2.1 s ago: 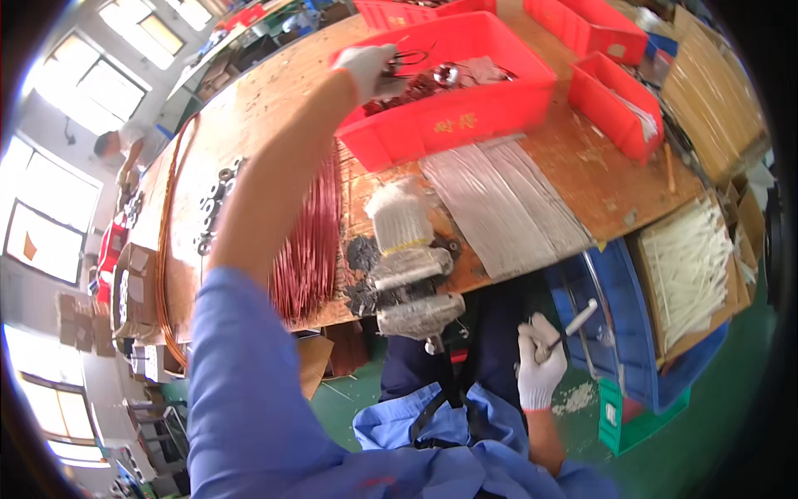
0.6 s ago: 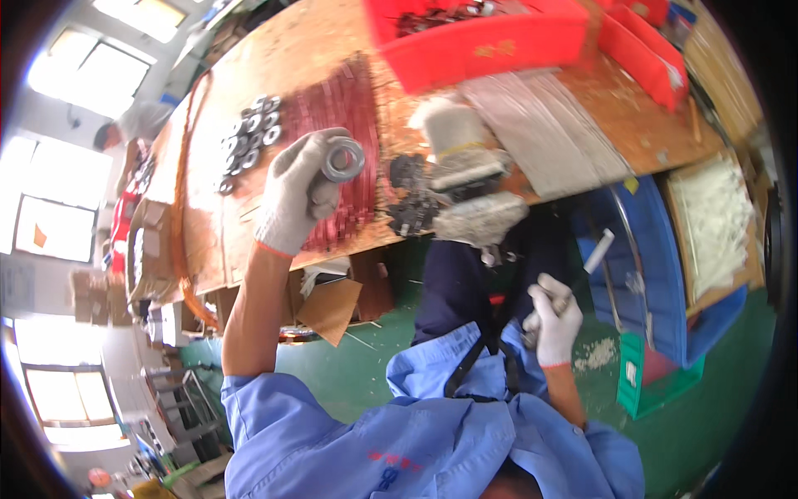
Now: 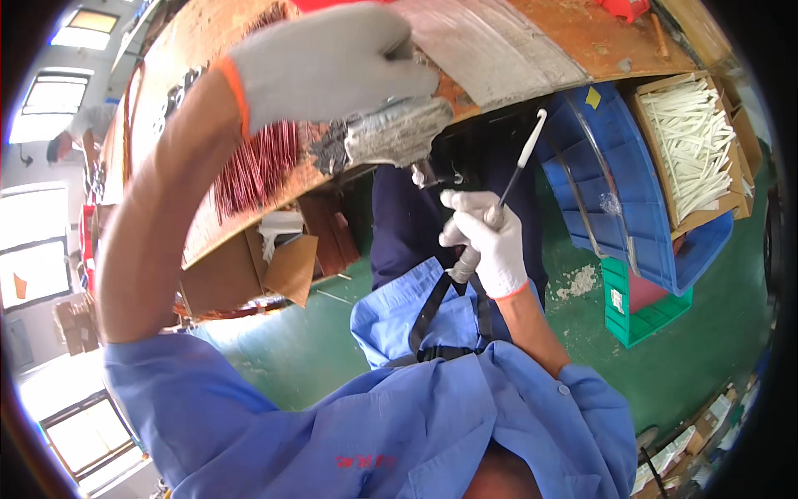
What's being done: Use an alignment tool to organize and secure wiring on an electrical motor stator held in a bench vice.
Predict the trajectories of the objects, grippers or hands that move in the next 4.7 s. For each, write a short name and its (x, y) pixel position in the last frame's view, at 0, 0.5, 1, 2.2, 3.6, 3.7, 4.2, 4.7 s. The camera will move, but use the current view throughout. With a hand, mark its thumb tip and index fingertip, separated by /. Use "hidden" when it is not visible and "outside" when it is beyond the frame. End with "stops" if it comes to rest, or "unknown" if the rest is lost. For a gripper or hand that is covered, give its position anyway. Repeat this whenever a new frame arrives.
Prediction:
white-tipped hook tool: (504, 200) (506, 166) (430, 191) (449, 183) (504, 220) (494, 218) (461, 214) (577, 290)
gray ring core: hidden hidden hidden (388, 94) (360, 95) stops
steel vise handle: (433, 203) (423, 179) (411, 188) (436, 182) (387, 198) stops
left hand: (413, 80)/(377, 78) (409, 91)/(366, 91) (416, 97)/(371, 87) (408, 60)/(377, 72) (254, 108)/(259, 116) (251, 118)/(256, 124) (328, 180)/(333, 175) (315, 217)/(339, 246)
right hand: (459, 215)/(454, 201) (438, 172)/(435, 150) (398, 203)/(387, 189) (403, 198)/(406, 183) (466, 229)/(461, 219) (456, 230)/(448, 222) (411, 221)/(410, 176) (544, 284)/(530, 296)

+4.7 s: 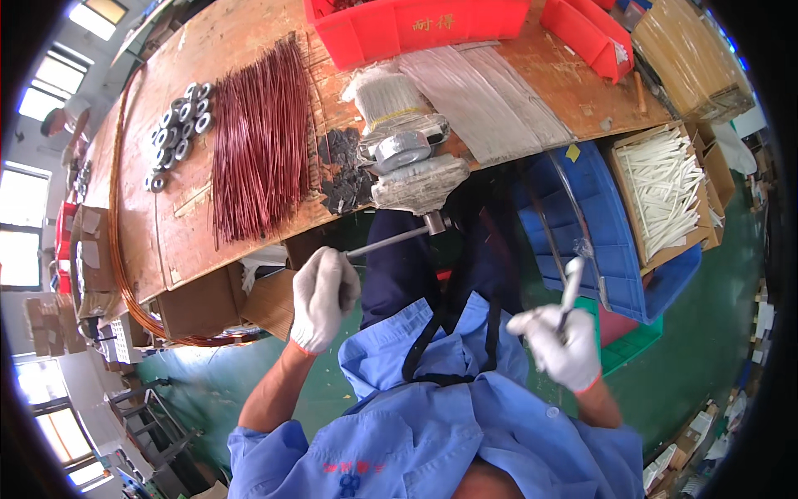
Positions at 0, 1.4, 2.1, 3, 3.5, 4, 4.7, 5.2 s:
white-tipped hook tool: (562, 322) (488, 254) (459, 190) (501, 190) outside (526, 150) (441, 216) (533, 304)
steel vise handle: (393, 240) (460, 216) stops
red copper wire strands: hidden (432, 223) (408, 183) (479, 273) (397, 90) (378, 93) (383, 62) (429, 202)
left hand: (328, 252)/(346, 281) (417, 205)/(418, 207) (387, 143)/(395, 137) (408, 122)/(417, 127) (428, 155)/(420, 148) (398, 119)/(410, 115) (406, 135)/(394, 90) (391, 125)/(406, 123)
right hand: (534, 318)/(521, 329) (440, 257)/(420, 254) (410, 197)/(397, 211) (454, 221)/(421, 193) (352, 48)/(366, 65) (496, 193)/(479, 173) (445, 240)/(424, 262) (510, 321)/(511, 311)

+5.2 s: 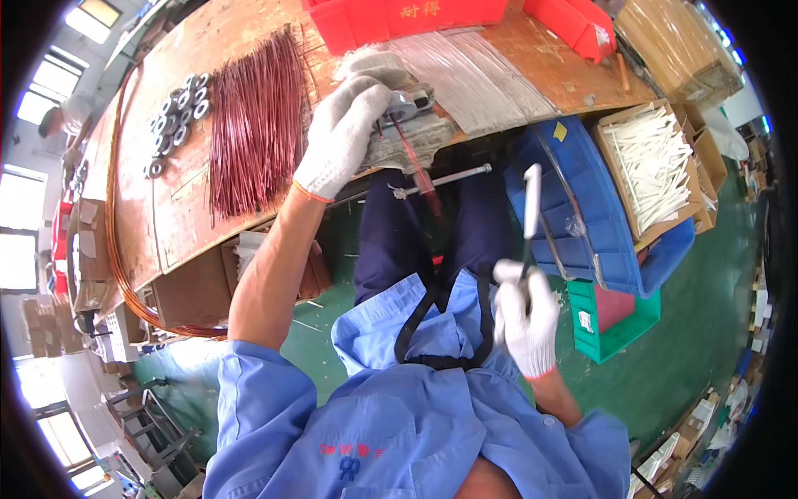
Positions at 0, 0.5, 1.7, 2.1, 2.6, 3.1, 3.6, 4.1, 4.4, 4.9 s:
white-tipped hook tool: (525, 266) (398, 266) (439, 197) (481, 330) (440, 172) (478, 274) (466, 325) (434, 187) (419, 194) (498, 264)
red copper wire strands: (416, 168) (388, 204) (397, 48) (415, 187) (382, 120) (425, 157) (371, 118) (379, 132) (385, 137) (398, 146)
left hand: (378, 93)/(392, 94) (376, 143)/(367, 99) (382, 64)/(383, 59) (392, 62)/(397, 50) (396, 50)/(397, 48) (345, 99)/(374, 85) (346, 73)/(366, 68) (402, 51)/(370, 66) (417, 93)/(372, 74) (371, 97)/(399, 83)
right hand: (503, 284)/(503, 275) (393, 314)/(397, 262) (427, 225)/(438, 221) (478, 351)/(473, 344) (432, 204)/(439, 211) (461, 320)/(460, 313) (449, 360)/(456, 348) (424, 221)/(433, 218) (401, 228)/(419, 221) (465, 282)/(466, 277)

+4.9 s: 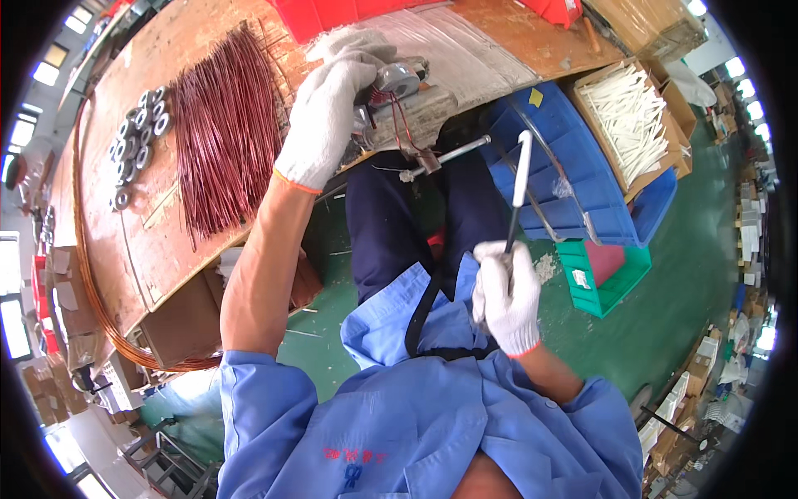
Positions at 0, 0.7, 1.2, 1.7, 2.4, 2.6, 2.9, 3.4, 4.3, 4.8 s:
white-tipped hook tool: (511, 237) (350, 179) (556, 214) (525, 234) (553, 157) (567, 189) (507, 270) (513, 230) (445, 107) (447, 101)
red copper wire strands: (401, 127) (369, 98) (389, 123) stops
red copper wire strands: hidden hidden hidden (223, 129) (486, 98) (477, 150) (460, 230) (459, 205) (400, 112) (396, 113)
left hand: (364, 78)/(389, 62) (393, 106)/(394, 84) (274, 88)/(251, 92) (228, 109)/(227, 117) (481, 243)/(474, 231) (517, 248)/(517, 224) (458, 200)/(470, 204) (443, 175)/(455, 188) (383, 88)/(376, 83) (389, 75)/(362, 100)
right hand: (482, 261)/(481, 256) (357, 208)/(377, 145) (524, 226)/(522, 218) (495, 247)/(494, 250) (513, 155)/(493, 117) (536, 181)/(518, 187) (484, 280)/(477, 315) (480, 242)/(461, 243) (400, 120)/(392, 139) (407, 114)/(404, 140)

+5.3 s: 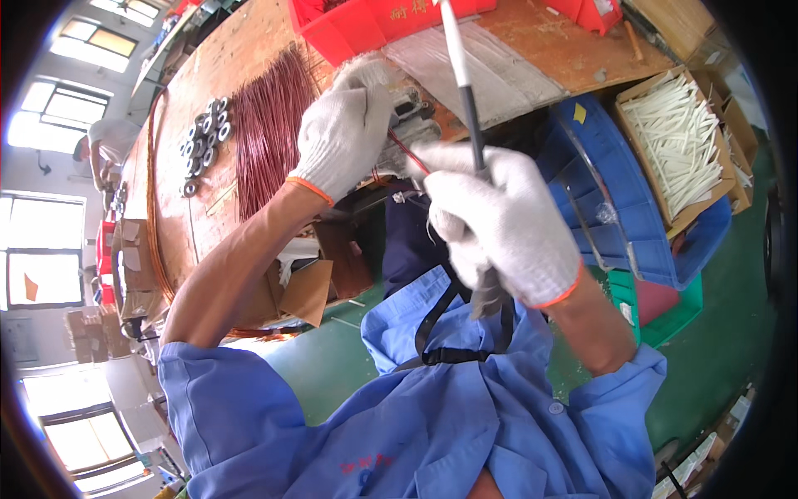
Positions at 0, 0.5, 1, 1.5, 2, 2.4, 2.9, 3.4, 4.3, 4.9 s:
white-tipped hook tool: (476, 140) (413, 6) (424, 76) (455, 110) (397, 193) (420, 184) (503, 320) (473, 202) (389, 188) (425, 233)
red copper wire strands: (418, 162) (377, 61) (374, 75) (366, 82) (357, 72) (346, 66) (422, 193) (415, 186) (348, 54) (387, 107)
left hand: (386, 88)/(380, 109) (395, 92)/(391, 119) (392, 81)/(373, 114) (391, 88)/(371, 116) (380, 95)/(365, 54) (400, 107)/(385, 75) (358, 89)/(362, 63) (383, 132)/(384, 97) (369, 66)/(372, 58) (391, 93)/(361, 77)
right hand: (437, 172)/(411, 174) outside/(360, 29) (394, 103)/(408, 118) (433, 132)/(426, 129) (393, 215)/(374, 220) (416, 208)/(402, 221) (499, 337)/(496, 348) (437, 242)/(422, 224) (393, 215)/(366, 233) (427, 260)/(418, 294)

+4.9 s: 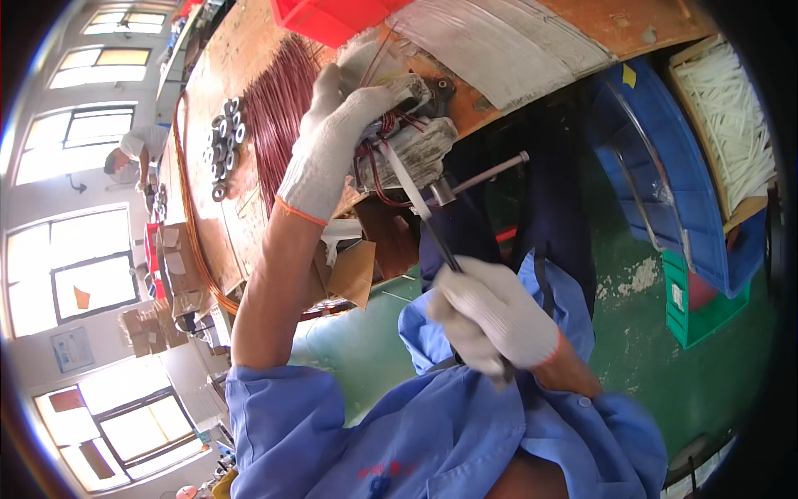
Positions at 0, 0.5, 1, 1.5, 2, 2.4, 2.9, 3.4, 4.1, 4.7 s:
white-tipped hook tool: (445, 252) (502, 352) (440, 260) (413, 220) (611, 260) (447, 242) (399, 200) (554, 238) (432, 205) (510, 257)
red copper wire strands: (380, 106) (446, 229) (365, 109) (382, 128) (331, 95) (376, 120) (379, 118) (388, 130) (417, 147) (435, 137)
left hand: (381, 88)/(353, 65) (400, 122)/(443, 39) (365, 0)/outside (333, 68)/(317, 56) (357, 112)/(380, 104) (337, 98)/(375, 88) (338, 97)/(375, 81) (365, 140)/(366, 105) (383, 182)/(352, 103) (307, 128)/(292, 115)
right hand: (447, 285)/(438, 321) (497, 372)/(493, 394) (446, 283)/(442, 315) (419, 244)/(412, 282) (615, 262)/(618, 298) (455, 273)/(447, 315) (417, 241)/(417, 292) (530, 259)/(528, 281) (431, 218)/(452, 194) (487, 265)/(463, 205)

